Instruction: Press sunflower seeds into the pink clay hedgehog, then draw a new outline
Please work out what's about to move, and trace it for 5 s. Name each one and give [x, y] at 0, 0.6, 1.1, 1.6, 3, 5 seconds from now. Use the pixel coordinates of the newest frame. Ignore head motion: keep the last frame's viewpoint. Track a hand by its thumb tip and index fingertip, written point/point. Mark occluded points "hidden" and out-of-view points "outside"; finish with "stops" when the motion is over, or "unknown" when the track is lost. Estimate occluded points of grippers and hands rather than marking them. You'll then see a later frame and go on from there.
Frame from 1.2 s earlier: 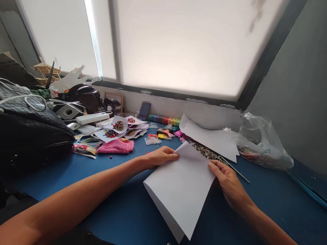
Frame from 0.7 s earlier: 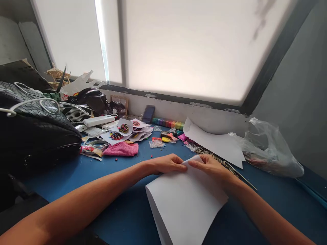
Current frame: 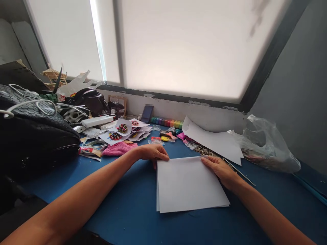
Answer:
folded white paper sheet: [189, 184] [193, 181] [184, 163] [189, 150] [173, 177] [176, 180]
left hand: [172, 161]/[167, 165] [173, 161]/[167, 163] [167, 145]/[173, 144] [163, 121]/[169, 124] [176, 148]/[171, 151] [175, 141]/[174, 145]
right hand: [197, 159]/[200, 164] [201, 157]/[201, 162] [186, 169]/[190, 144] [201, 157]/[195, 162] [194, 159]/[198, 167] [193, 160]/[198, 166]

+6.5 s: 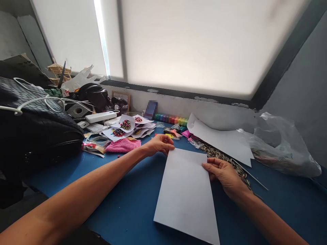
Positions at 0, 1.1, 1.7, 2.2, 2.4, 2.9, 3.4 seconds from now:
folded white paper sheet: [187, 192] [182, 184] [177, 186] [176, 185] [172, 192] [177, 197] [178, 202]
left hand: [178, 149]/[172, 144] [180, 143]/[173, 148] [182, 144]/[174, 147] [182, 148]/[175, 151] [186, 157]/[177, 158] [199, 177]/[193, 172] [199, 175]/[192, 172]
right hand: [199, 163]/[203, 161] [202, 162]/[206, 163] [202, 159]/[203, 167] [201, 159]/[204, 166] [201, 155]/[200, 158] [193, 161]/[199, 173] [192, 162]/[199, 175]

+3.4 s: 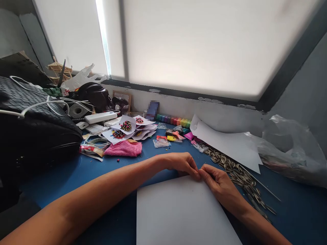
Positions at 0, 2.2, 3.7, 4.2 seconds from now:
folded white paper sheet: [181, 214] [209, 176] [181, 211] [171, 189]
left hand: [205, 184]/[197, 180] [186, 142]/[179, 144] [199, 159]/[195, 164] [189, 146]/[181, 151]

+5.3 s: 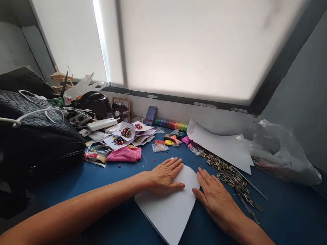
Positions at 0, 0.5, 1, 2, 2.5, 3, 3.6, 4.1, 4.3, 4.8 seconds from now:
folded white paper sheet: [170, 201] [170, 199] [174, 190] [178, 183] [182, 179] [178, 176] [175, 175] stops
thin metal blade: [251, 184] [251, 184] [251, 184] [251, 184] [251, 184] [251, 184] [245, 178] [244, 176] [245, 177] [234, 169]
left hand: [186, 187]/[184, 166] [190, 184]/[189, 165] [190, 183]/[185, 165] [191, 191]/[188, 169] [193, 192]/[193, 174] [195, 183]/[196, 169] [192, 179]/[194, 169] unknown
right hand: [192, 188]/[195, 174] [185, 202]/[191, 179] [191, 194]/[193, 179] [206, 180]/[209, 187] [218, 170]/[215, 168] [246, 203]/[256, 205] [243, 178]/[246, 188] [243, 174]/[238, 175] [246, 176]/[241, 179] [233, 169]/[229, 170]

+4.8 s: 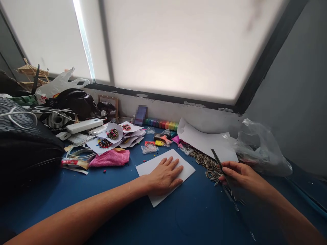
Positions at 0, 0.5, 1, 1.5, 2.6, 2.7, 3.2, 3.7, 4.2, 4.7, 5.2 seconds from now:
folded white paper sheet: [165, 176] [169, 177] [171, 172] hidden [181, 176] [182, 176] [170, 174] [170, 174] stops
thin metal blade: [221, 167] [201, 178] [208, 175] [206, 184] [211, 182] [211, 182] [202, 186] [208, 185] [206, 190] stops
left hand: [183, 182]/[184, 169] [187, 194]/[191, 176] [166, 155]/[167, 149] unknown
right hand: [220, 167]/[216, 168] [199, 174]/[201, 181] [208, 174]/[208, 179] [200, 180]/[207, 188] [213, 182]/[216, 186] [213, 182]/[216, 186] [199, 181]/[202, 186] [212, 184]/[208, 185] [213, 189]/[208, 190] [210, 189]/[206, 191] [209, 185]/[202, 186]

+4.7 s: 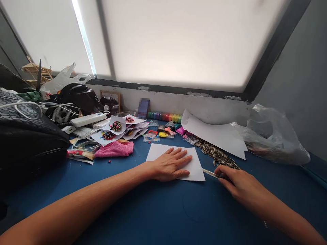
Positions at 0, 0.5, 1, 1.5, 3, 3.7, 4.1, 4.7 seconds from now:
folded white paper sheet: [175, 162] [174, 162] [171, 158] [170, 155] stops
thin metal blade: [215, 176] [214, 173] [211, 176] [210, 173] [205, 170] [204, 170] [203, 170] [201, 170]
left hand: [190, 174]/[192, 158] [189, 173]/[192, 158] [184, 164]/[185, 152] [188, 166]/[195, 161] [189, 165]/[196, 165] [186, 162]/[195, 165] stops
right hand: [219, 178]/[215, 180] [218, 174]/[210, 175] [215, 176]/[207, 175] [214, 175]/[207, 174] [212, 173]/[200, 169] [212, 174]/[200, 169] [211, 174]/[199, 169] [210, 174]/[197, 170]

